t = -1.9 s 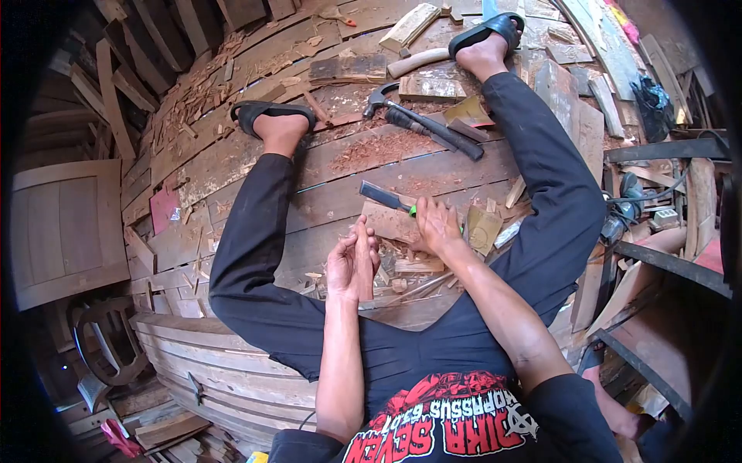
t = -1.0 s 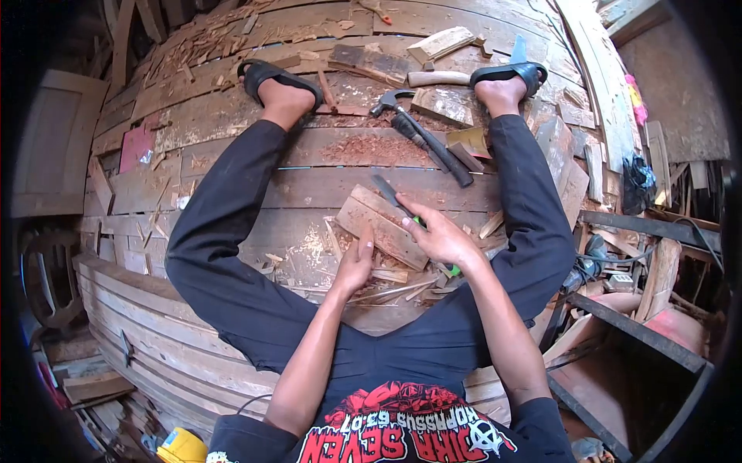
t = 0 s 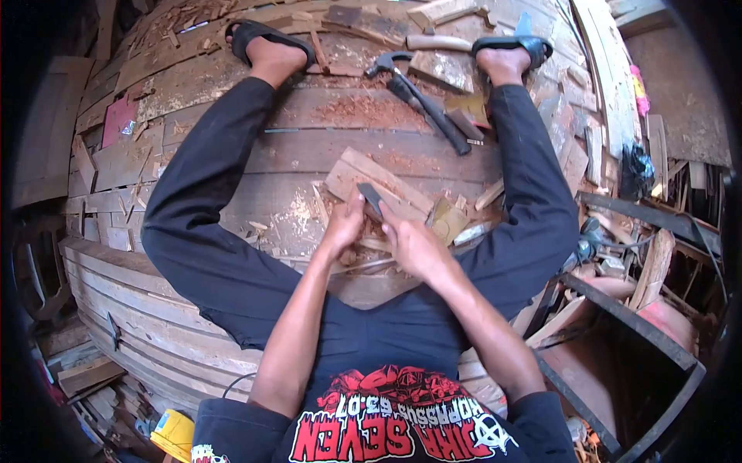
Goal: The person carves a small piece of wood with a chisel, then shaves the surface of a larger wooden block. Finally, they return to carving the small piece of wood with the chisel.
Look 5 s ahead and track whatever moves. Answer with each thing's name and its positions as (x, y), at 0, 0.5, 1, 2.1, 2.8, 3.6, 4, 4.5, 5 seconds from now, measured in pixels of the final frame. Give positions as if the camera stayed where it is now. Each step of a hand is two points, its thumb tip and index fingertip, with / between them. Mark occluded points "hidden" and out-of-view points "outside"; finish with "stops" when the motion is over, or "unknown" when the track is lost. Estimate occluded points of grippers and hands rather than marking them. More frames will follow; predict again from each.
chisel with green and black handle: (379, 212) (379, 209) (388, 201) (381, 214) (382, 211) (426, 209) (397, 219) (375, 201) (433, 210)
small pointed reddish wood piece: (354, 201) (356, 200) (356, 196) (361, 206) (361, 205) (364, 206) (364, 209) (368, 214) (357, 196)
left hand: (361, 191)/(364, 218) (359, 191)/(367, 219) (362, 188)/(365, 213) (365, 199)/(368, 190) (369, 199)/(371, 188) (369, 199)/(373, 217) (357, 195)/(369, 214) (371, 201)/(376, 226) (351, 197)/(363, 199)
right hand: (389, 227)/(387, 206) (386, 230)/(386, 208) (392, 207)/(386, 184) (393, 237)/(392, 211) (396, 235)/(396, 214) (423, 206)/(422, 183) (402, 223)/(396, 205) (394, 223)/(388, 203) (422, 221)/(431, 188)

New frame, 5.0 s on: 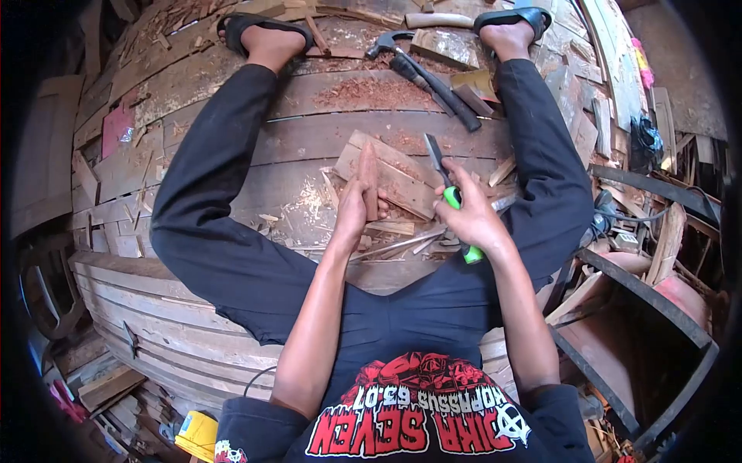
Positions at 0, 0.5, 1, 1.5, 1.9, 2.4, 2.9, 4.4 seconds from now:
chisel with green and black handle: (449, 189) (427, 205) (424, 197) (408, 212) (430, 218) (416, 210) (417, 206) (412, 214)
small pointed reddish wood piece: (369, 179) (369, 184) (374, 181) (391, 178) (381, 179) (377, 185) (378, 178) (375, 177)
left hand: (363, 181)/(375, 182) (362, 177)/(381, 186) (363, 175)/(383, 189) (381, 188)/(393, 203) (371, 178)/(391, 189) (372, 173)/(384, 188) stops
right hand: (438, 200)/(445, 166) (421, 221)/(423, 180) (430, 205)/(440, 212) (411, 221)/(423, 225) (434, 223)/(444, 232) (416, 218)/(426, 231) stops

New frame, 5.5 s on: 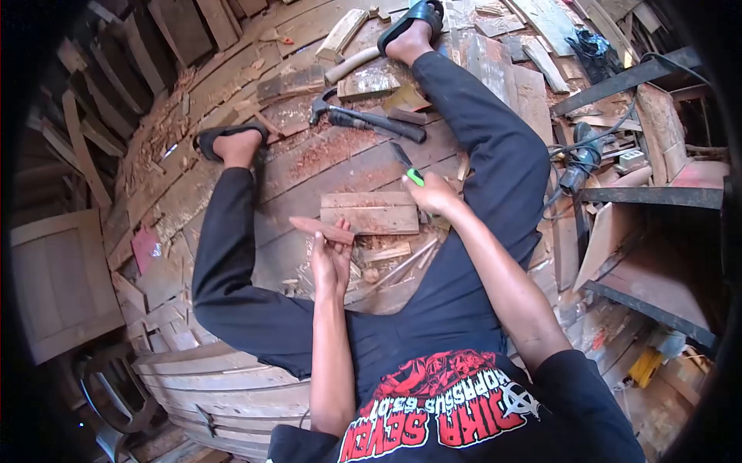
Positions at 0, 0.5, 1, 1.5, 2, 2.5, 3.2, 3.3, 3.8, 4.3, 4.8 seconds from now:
chisel with green and black handle: (414, 175) (412, 184) (418, 190) stops
small pointed reddish wood piece: (322, 229) (323, 230) (328, 221) (357, 209) (349, 221) (330, 225) (327, 237) (331, 241) (341, 210) (386, 179) (390, 174)
left hand: (317, 231)/(332, 222) (330, 234)/(320, 222) (306, 230)/(327, 216) (352, 230)/(359, 230) (322, 201)/(327, 201) (301, 207)/(302, 199) (284, 208)/(322, 204) (282, 204)/(319, 198) (257, 228)/(284, 217) (283, 232)/(304, 228) (292, 227)/(312, 225)
right hand: (404, 177)/(422, 189) (411, 190)/(426, 192) (415, 199)/(428, 193) (338, 203)/(343, 210) (344, 193)/(347, 230) (324, 238)/(327, 247) (328, 255)/(324, 243) (327, 257)/(318, 242) (329, 227)/(339, 225) (379, 153)/(381, 173) (374, 168)/(387, 181)

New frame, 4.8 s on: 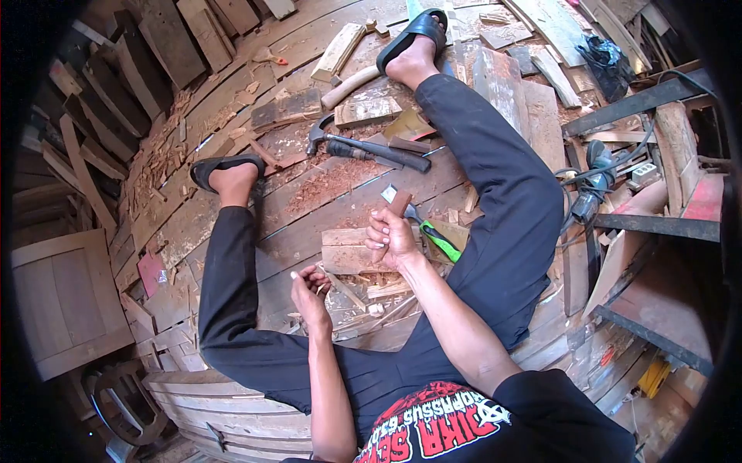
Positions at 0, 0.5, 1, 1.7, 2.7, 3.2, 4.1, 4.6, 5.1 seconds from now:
chisel with green and black handle: (424, 226) (424, 226) (424, 226) (424, 226) (420, 216) (342, 247) (315, 261) (332, 252) (330, 254)
small pointed reddish wood piece: (392, 218) (380, 220) (347, 266) (312, 272) (330, 284) (336, 280) (333, 270) stops
left hand: (292, 272)/(313, 268) (310, 265)/(317, 264) (331, 242)/(333, 238) (302, 264)/(320, 262) (324, 280)/(334, 282) (326, 282)/(335, 281) (337, 256)/(339, 270) stops
right hand: (375, 211)/(388, 225) (356, 217)/(369, 228) (327, 265)/(324, 267) (335, 276)/(333, 259) (432, 236)/(434, 212) (343, 240)/(359, 234) (317, 258)/(338, 255) (332, 233)/(350, 233) (326, 242)/(344, 242)

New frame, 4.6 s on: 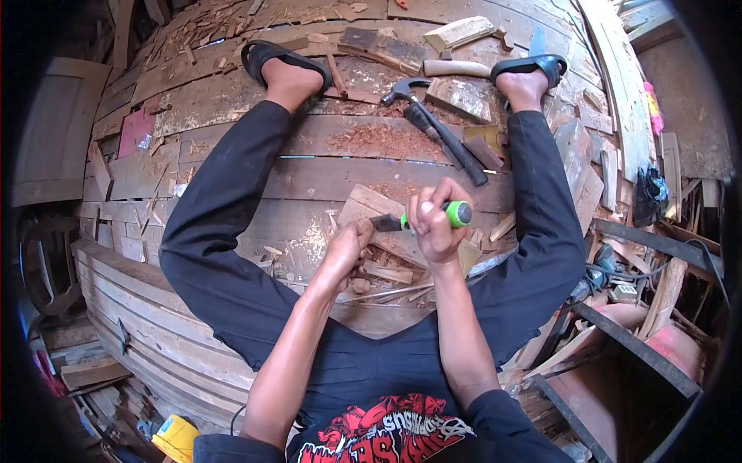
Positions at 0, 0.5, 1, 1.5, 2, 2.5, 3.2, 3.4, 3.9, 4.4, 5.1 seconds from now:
left hand: (375, 225)/(369, 238) (374, 223)/(372, 236) (362, 227)/(368, 241) (360, 229)/(364, 241) (353, 227)/(354, 238) (356, 227)/(363, 233) (357, 229)/(370, 230) (356, 230)/(369, 234) (361, 229)/(370, 235) (360, 227)/(369, 236) (367, 225)/(369, 239)
right hand: (425, 203)/(436, 213) (410, 207)/(424, 217) (405, 217)/(420, 226) (416, 218)/(432, 226) (414, 227)/(429, 234) (396, 218)/(409, 225) (407, 212)/(420, 221) (412, 210)/(425, 219) (402, 207)/(417, 215) (399, 216)/(415, 221) (393, 225)/(409, 229)

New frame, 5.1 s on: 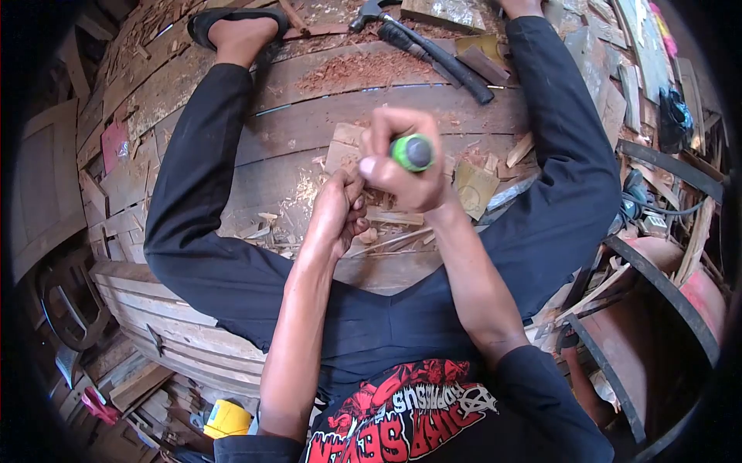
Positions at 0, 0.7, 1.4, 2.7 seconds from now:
chisel with green and black handle: (403, 153) (415, 159) (414, 168) (382, 171)
right hand: (366, 165)/(390, 167) (381, 170)/(407, 170) (379, 176)/(404, 176) (405, 183)/(433, 171)

